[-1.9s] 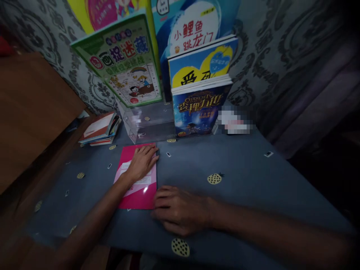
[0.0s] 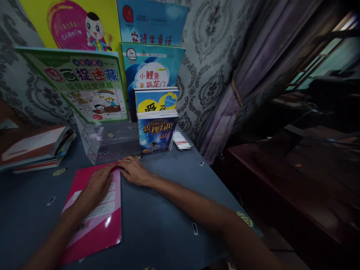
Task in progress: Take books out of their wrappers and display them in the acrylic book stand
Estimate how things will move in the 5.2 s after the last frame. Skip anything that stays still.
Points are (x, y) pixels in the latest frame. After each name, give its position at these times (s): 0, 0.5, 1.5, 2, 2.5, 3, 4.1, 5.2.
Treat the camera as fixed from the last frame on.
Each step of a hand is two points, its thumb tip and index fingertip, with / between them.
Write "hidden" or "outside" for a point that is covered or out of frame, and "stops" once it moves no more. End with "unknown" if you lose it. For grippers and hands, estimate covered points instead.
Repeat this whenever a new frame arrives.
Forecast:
left hand: (112, 176)/(117, 165) (93, 177)/(98, 170) (87, 178)/(92, 171) (88, 177)/(93, 171) (86, 177)/(93, 170) (87, 182)/(94, 177) (110, 249)/(122, 222) (54, 238)/(62, 223)
right hand: (120, 171)/(115, 168) (119, 172)/(114, 168) (118, 201)/(116, 194) (118, 267)/(116, 246) (118, 247)/(111, 249) (120, 247)/(112, 249) (119, 254)/(118, 251) (117, 248)/(110, 244)

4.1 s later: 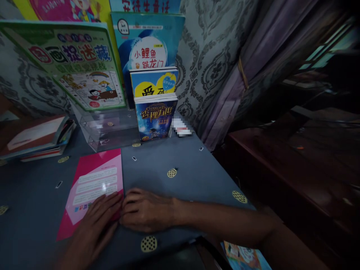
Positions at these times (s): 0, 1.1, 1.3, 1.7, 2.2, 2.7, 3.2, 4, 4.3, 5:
pink picture book: (95, 188) (95, 188) (95, 188) (95, 188) (93, 186) (92, 183) (76, 163) (100, 141) (104, 145) (102, 146)
left hand: (115, 222)/(124, 200) (65, 214)/(71, 202) (59, 211)/(65, 203) (58, 206)/(62, 202) (70, 236)/(78, 218) (64, 227)/(77, 208) (36, 173)/(34, 162) (84, 148)/(82, 143) (87, 154)/(87, 150) (84, 154)/(83, 147)
right hand: (123, 226)/(122, 224) (122, 221)/(115, 218) (122, 222)/(115, 218) (123, 222)/(116, 217) (124, 226)/(111, 209) (128, 207)/(108, 197) (105, 156)/(100, 153) (119, 147)/(117, 146) (119, 150)/(117, 148) (121, 149)/(120, 149)

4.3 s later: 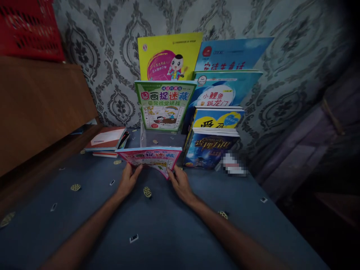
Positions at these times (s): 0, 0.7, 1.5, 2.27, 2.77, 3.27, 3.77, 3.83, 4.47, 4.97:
pink picture book: (152, 160) (152, 161) (154, 150) (160, 118) (163, 89) (164, 85) (164, 85) (164, 86) (162, 95) (162, 100)
left hand: (141, 164)/(139, 160) (140, 164)/(137, 157) (140, 152)/(139, 154) (142, 121)/(142, 123) (144, 99)/(143, 98) (146, 92)/(143, 93) (145, 93)/(143, 95) (145, 94)/(143, 96) (144, 102)/(143, 102) (144, 107)/(143, 106)
right hand: (167, 169)/(164, 167) (170, 170)/(166, 168) (172, 151)/(170, 154) (179, 117)/(179, 120) (184, 89)/(183, 88) unknown

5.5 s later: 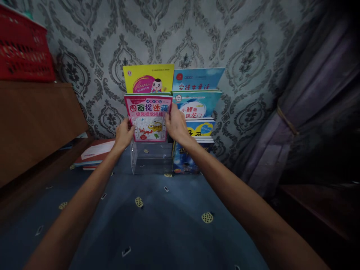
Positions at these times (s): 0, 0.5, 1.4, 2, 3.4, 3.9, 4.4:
left hand: (134, 126)/(134, 124) (133, 125)/(131, 116) (131, 116)/(132, 117) (132, 116)/(132, 114) (130, 115)/(130, 118) stops
right hand: (164, 111)/(163, 104) (164, 116)/(169, 96) (164, 121)/(162, 108) (159, 123)/(154, 114) (157, 136)/(156, 128) (159, 138)/(163, 127) (157, 139)/(164, 127)

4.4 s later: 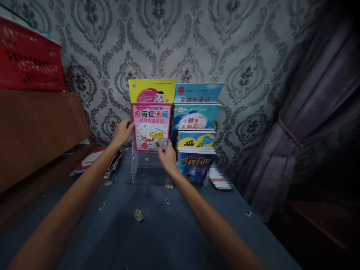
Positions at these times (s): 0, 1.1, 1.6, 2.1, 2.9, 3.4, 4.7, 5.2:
reddish-brown picture book: (91, 158) (91, 158) (91, 158) (91, 158) (91, 158) (91, 158) (91, 158) (102, 164)
left hand: (133, 124)/(133, 127) (133, 125)/(133, 126) (133, 126)/(133, 128) (134, 128)/(132, 129) (127, 138)/(128, 137) (103, 166)/(106, 166) (106, 171)/(105, 166) (105, 172)/(104, 163)
right hand: (158, 148)/(166, 136) (159, 148)/(165, 137) (160, 149)/(166, 136) (160, 151)/(166, 137) (156, 170)/(153, 164) (154, 183)/(150, 173) (156, 174)/(153, 163) (156, 175)/(151, 170)

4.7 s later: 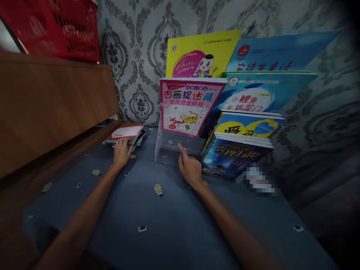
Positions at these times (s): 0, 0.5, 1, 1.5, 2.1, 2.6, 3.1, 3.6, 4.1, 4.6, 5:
reddish-brown picture book: (125, 133) (127, 133) (127, 133) (123, 146) (148, 193) (147, 198) (144, 208) (144, 206) (144, 208) (143, 205) (140, 203)
left hand: (132, 146)/(131, 140) (131, 146)/(130, 138) (127, 139)/(126, 141) (128, 155)/(131, 153) (178, 210)/(179, 199) (143, 165)/(149, 163) (142, 166)/(148, 161) (143, 167)/(148, 161) (130, 186)/(131, 175) (130, 186)/(131, 177) (137, 177)/(140, 171)
right hand: (181, 157)/(179, 146) (180, 159)/(176, 153) (180, 159)/(175, 154) (180, 159)/(175, 154) (180, 159)/(175, 154) (180, 160)/(175, 155) (156, 174)/(148, 172) (152, 177)/(146, 172) (152, 177)/(146, 171) (158, 221)/(153, 203) (149, 260)/(145, 237)

